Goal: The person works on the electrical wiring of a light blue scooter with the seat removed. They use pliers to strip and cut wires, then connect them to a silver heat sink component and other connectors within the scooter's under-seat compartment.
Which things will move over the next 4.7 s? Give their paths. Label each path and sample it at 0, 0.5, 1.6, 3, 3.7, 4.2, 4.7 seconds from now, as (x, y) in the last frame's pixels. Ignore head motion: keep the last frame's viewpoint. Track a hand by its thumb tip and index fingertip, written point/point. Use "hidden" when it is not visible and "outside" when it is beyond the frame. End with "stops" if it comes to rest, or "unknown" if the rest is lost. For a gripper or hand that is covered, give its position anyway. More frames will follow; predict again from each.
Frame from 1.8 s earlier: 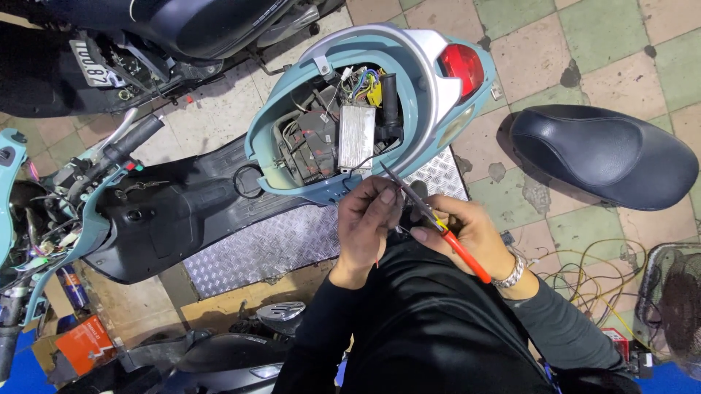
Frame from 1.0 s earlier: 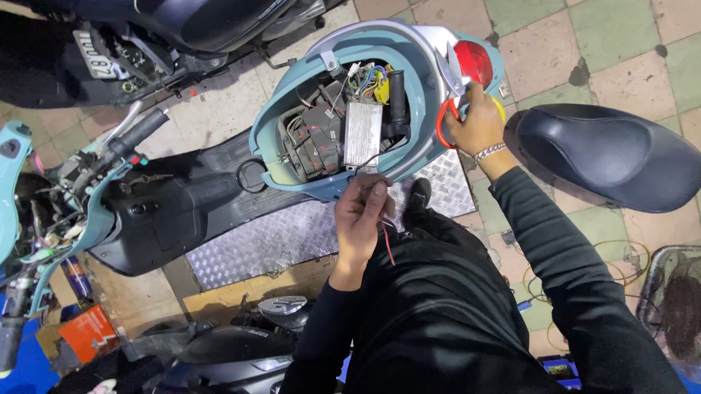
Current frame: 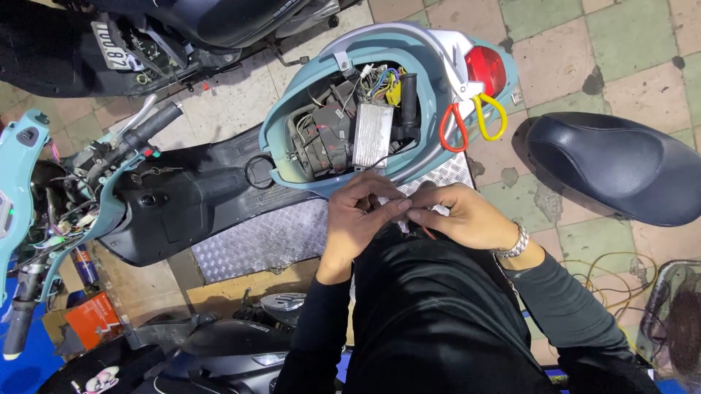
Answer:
black cable with small connector: (378, 164) (379, 166) (377, 166) (355, 189) (339, 184) (326, 137) (322, 132)
short red wire: (425, 229) (412, 207) (398, 205) (375, 241) (353, 171) (348, 150) (340, 150)
left hand: (411, 203)/(401, 192) (409, 198)/(402, 195) (382, 198)/(389, 187) (323, 229)/(331, 243) (337, 183)/(339, 176) (330, 147)/(332, 142) (327, 141)/(332, 138)
right hand: (410, 216)/(402, 218) (402, 213)/(417, 204) (380, 214)/(384, 216) (365, 250)/(372, 247) (349, 168)/(352, 168) (341, 150)/(348, 150) (333, 147)/(340, 149)

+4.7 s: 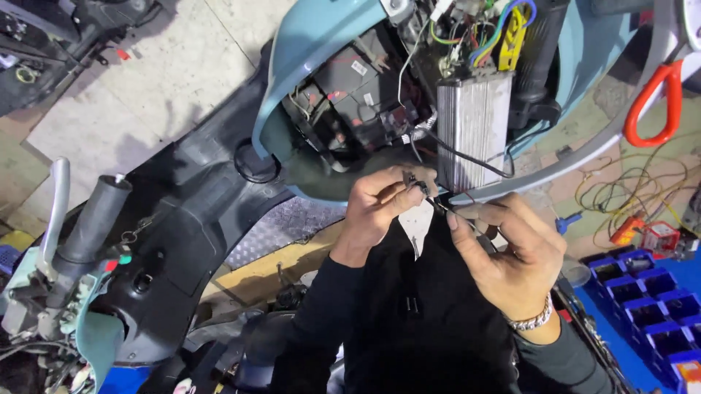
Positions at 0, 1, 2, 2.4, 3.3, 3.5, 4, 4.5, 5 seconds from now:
scissors with red and yellow handles: (677, 63) (677, 63) (677, 63) (677, 63) (677, 63) (677, 63) (677, 63) outside (528, 193)
black cable with small connector: (429, 197) (419, 180) (406, 159) (405, 163) (411, 164) (420, 169) (467, 139) (463, 144) (465, 139)
short red wire: (469, 220) (489, 203) (459, 181) (453, 179) (476, 191) (487, 196) (500, 232) (500, 144) (506, 143)
left hand: (424, 191)/(428, 181) (399, 165)/(407, 168) (410, 174)/(414, 163) (407, 175)/(415, 165) (425, 183)/(419, 167) (443, 184)/(440, 167) (455, 156)/(460, 158) (478, 152)/(475, 144) (489, 145)/(484, 145)
right hand: (450, 213)/(467, 217) (457, 189)/(465, 187) (434, 177)/(443, 174) (436, 177)/(446, 174) (438, 183)/(441, 180) (443, 181)/(444, 183) outside (653, 118)/outside (487, 242)/(520, 187)

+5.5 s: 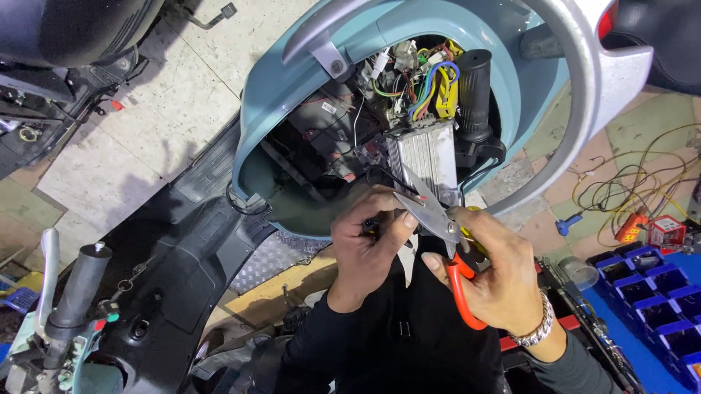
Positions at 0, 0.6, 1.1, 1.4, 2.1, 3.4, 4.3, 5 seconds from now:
scissors with red and yellow handles: (453, 243) (450, 240) (478, 216) (596, 115) (559, 104) (565, 107) stops
black cable with small connector: (379, 219) (374, 218) (372, 199) (375, 196) (361, 194) (322, 163) (314, 154) (313, 158)
left hand: (414, 214)/(414, 211) (408, 214)/(412, 208) (392, 194)/(393, 190) (387, 193)/(391, 186) (359, 201)/(362, 197) (343, 163)/(345, 157) (337, 172)/(342, 157) (340, 152)/(344, 147)
right hand: (425, 258)/(445, 224) (425, 253)/(443, 225) (460, 230)/(479, 203) (572, 136)/(627, 104) (558, 164)/(620, 131) (361, 169)/(354, 146) (354, 157)/(358, 159) (359, 150)/(359, 151)

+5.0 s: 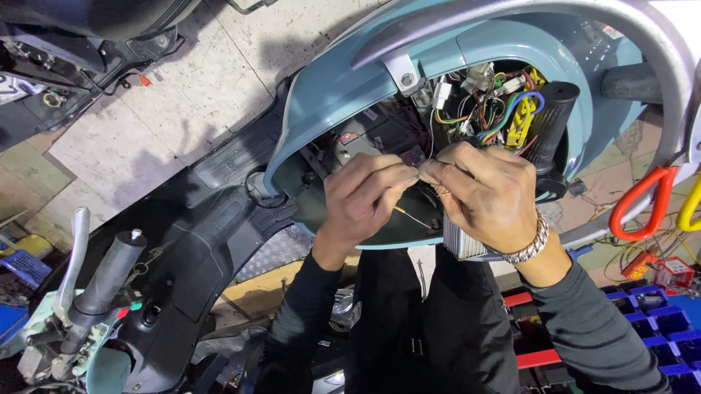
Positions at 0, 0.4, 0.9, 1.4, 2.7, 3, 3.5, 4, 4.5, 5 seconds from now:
scissors with red and yellow handles: (679, 166) (679, 166) (693, 162) (664, 210) (524, 216) (554, 213) (693, 148) (654, 172) (611, 198) (611, 198)
black cable with small connector: (414, 188) (413, 179) (429, 207) stops
short white wire: hidden hidden hidden hidden hidden hidden hidden hidden (354, 235) (360, 259)
white wire with white plug: (432, 131) (432, 131) (434, 119) (438, 112) (448, 113) (441, 111) (416, 124) (407, 118) stops
left hand: (410, 173)/(414, 168) (415, 170)/(414, 144) (447, 156)/(449, 143) (460, 152)/(465, 138) (476, 147)/(477, 140) (465, 150)/(469, 138) (392, 135)/(389, 126) (375, 136)/(370, 128) (352, 193)/(367, 180) (353, 217)/(364, 233)
right hand: (430, 173)/(426, 173) (431, 166)/(435, 164) (652, 196)/outside (606, 256)/(655, 199) (501, 231)/(505, 205) (530, 228)/(543, 212) (656, 174)/outside unknown

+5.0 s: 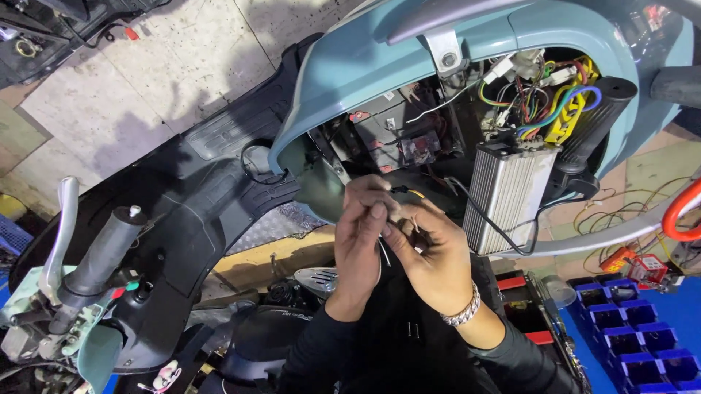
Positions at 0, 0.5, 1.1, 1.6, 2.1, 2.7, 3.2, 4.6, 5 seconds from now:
black cable with small connector: (438, 192) (438, 192) (438, 192) (422, 201) (430, 219) (430, 212) (432, 217) (436, 216) (437, 221)
short white wire: (384, 252) (410, 264) (402, 252) (429, 244) (455, 236) (468, 230) (458, 226) stops
left hand: (380, 207)/(389, 224) (385, 226)/(386, 218) (389, 236)/(386, 232) (411, 198)/(407, 185) (432, 224)/(430, 209) (425, 209)/(431, 197) (429, 220)/(438, 213) (433, 219)/(432, 208) (436, 228)/(436, 211)
right hand: (384, 221)/(387, 221) (385, 235)/(377, 240) (395, 258)/(404, 257) (430, 253)/(427, 241) (460, 247)/(467, 236) (473, 236)/(480, 231) (467, 238)/(475, 228) (462, 229)/(470, 224) (463, 230)/(470, 225)

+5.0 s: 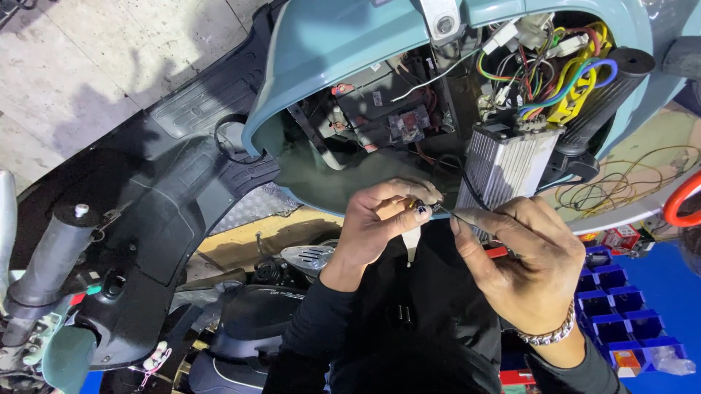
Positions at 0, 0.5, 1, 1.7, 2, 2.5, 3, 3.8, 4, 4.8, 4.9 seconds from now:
black cable with small connector: (427, 206) (429, 205) (429, 218) (432, 218) (419, 188) (412, 181) (429, 178) (428, 156) (439, 161) (480, 216) (481, 216)
short white wire: (451, 212) (452, 211) (451, 215) (451, 213) (485, 210) (460, 173) (470, 161) (457, 174) (435, 124) hidden hidden
white wire with white plug: (433, 79) (433, 79) (433, 79) (433, 79) (433, 79) (433, 79) (433, 79) (433, 79) (433, 79) (467, 62) (467, 61)
left hand: (427, 216)/(427, 198) (433, 214)/(433, 197) (436, 217)/(437, 212) (438, 218)/(437, 211) (419, 197)/(411, 196) (410, 190)/(400, 180) (400, 186)/(394, 159) (426, 155)/(422, 141) (435, 146)/(430, 135) (477, 82)/(468, 73) (473, 78)/(466, 72)
right hand: (457, 221)/(465, 215) (460, 219)/(465, 212) (456, 220)/(464, 215) (453, 218)/(460, 206) (593, 207)/(600, 186) (482, 198)/(492, 173) (451, 172)/(451, 166) (428, 154)/(436, 154) (503, 54)/(499, 63) (503, 38)/(488, 32) (506, 36)/(487, 32)

